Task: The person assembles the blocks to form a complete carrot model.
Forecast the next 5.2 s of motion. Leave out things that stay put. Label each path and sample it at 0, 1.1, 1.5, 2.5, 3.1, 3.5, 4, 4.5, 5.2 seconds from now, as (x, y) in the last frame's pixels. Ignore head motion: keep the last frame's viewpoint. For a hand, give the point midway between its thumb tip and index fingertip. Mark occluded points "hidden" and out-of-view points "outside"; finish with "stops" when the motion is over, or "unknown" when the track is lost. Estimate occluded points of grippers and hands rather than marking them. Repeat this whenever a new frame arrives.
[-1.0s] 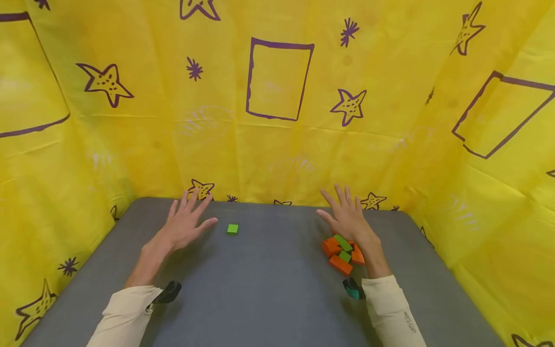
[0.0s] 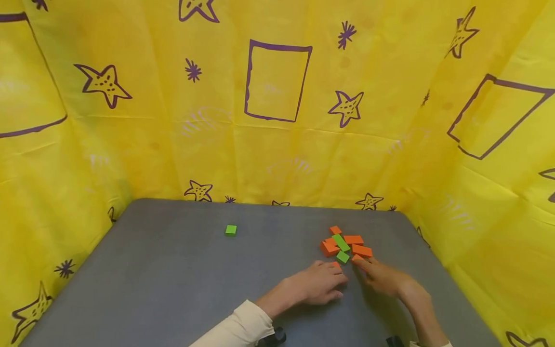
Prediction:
orange rectangular block: (336, 266) (286, 268) (256, 270) stops
orange rectangular block: (358, 260) (341, 263) (293, 266) (267, 274) stops
left hand: (344, 293) (287, 271) (258, 273) (257, 270) (257, 269) (256, 269) (257, 270) (258, 279) (254, 300)
right hand: (356, 272) (335, 268) (288, 271) (253, 277) (253, 276) (250, 278) (251, 279) (285, 257) (359, 262)

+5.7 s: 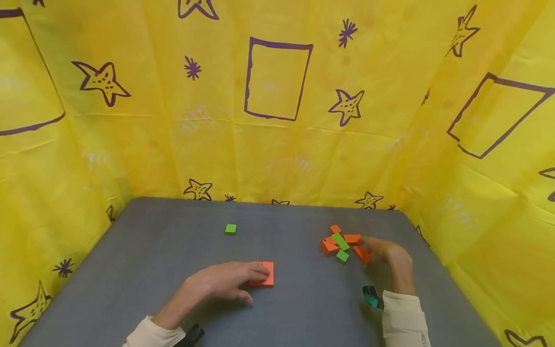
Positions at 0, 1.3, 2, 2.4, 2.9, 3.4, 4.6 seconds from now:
orange rectangular block: (361, 253) (355, 256) (290, 267) (280, 273) stops
right hand: (358, 258) (354, 262) (285, 272) (275, 280) (270, 281) (270, 281) (320, 243)

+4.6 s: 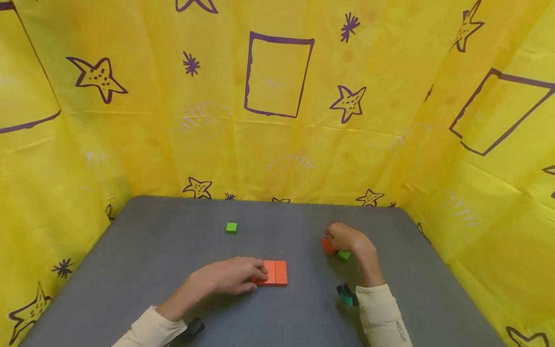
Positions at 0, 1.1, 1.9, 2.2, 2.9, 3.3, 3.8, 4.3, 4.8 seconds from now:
small orange square block: (328, 240) (306, 239) (269, 289) (265, 289) stops
right hand: (321, 241) (303, 244) (270, 295) (268, 295) (266, 294) (266, 295) (285, 251) (330, 232) (326, 233)

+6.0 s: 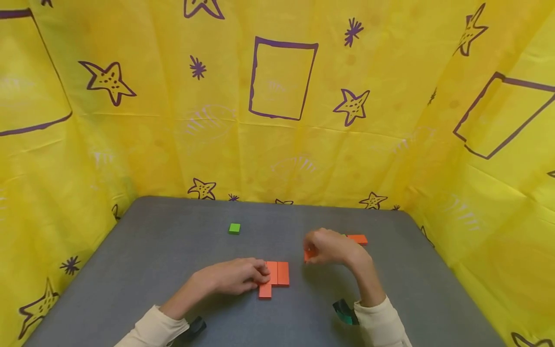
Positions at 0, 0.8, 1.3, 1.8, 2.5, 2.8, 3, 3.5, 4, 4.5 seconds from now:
small orange square block: (310, 254) (278, 289) stops
orange rectangular block: (358, 239) (358, 239) (358, 239) (358, 239) (358, 239) (358, 242) (359, 243) (360, 236) (319, 257) (273, 308)
right hand: (306, 263) (271, 297) (271, 296) (274, 288) (353, 237) (359, 248) (363, 251) (362, 247) (324, 265) (282, 312)

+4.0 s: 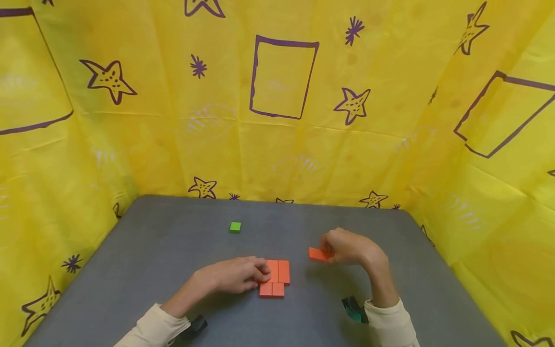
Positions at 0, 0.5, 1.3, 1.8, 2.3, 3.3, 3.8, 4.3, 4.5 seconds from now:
orange rectangular block: (319, 255) (273, 306) stops
orange triangular block: (333, 247) (333, 247) (333, 247) (333, 247) (332, 246) (331, 246) (330, 245) (306, 264) (281, 293)
right hand: (325, 263) (282, 310) (269, 309) (267, 309) (302, 259) (333, 251) (332, 251) (308, 270) (285, 298)

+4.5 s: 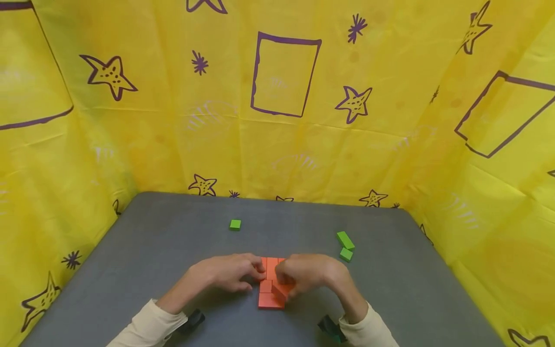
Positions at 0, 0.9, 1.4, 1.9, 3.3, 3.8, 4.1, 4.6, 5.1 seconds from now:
orange triangular block: (281, 290) (269, 311) stops
green rectangular block: (346, 240) (346, 240) (346, 240) (346, 240) (344, 234) (325, 221) (302, 227) (276, 247) (274, 251)
right hand: (285, 296) (271, 321) (270, 320) (299, 258) (342, 236) (321, 227) (301, 232) (275, 250) (274, 255)

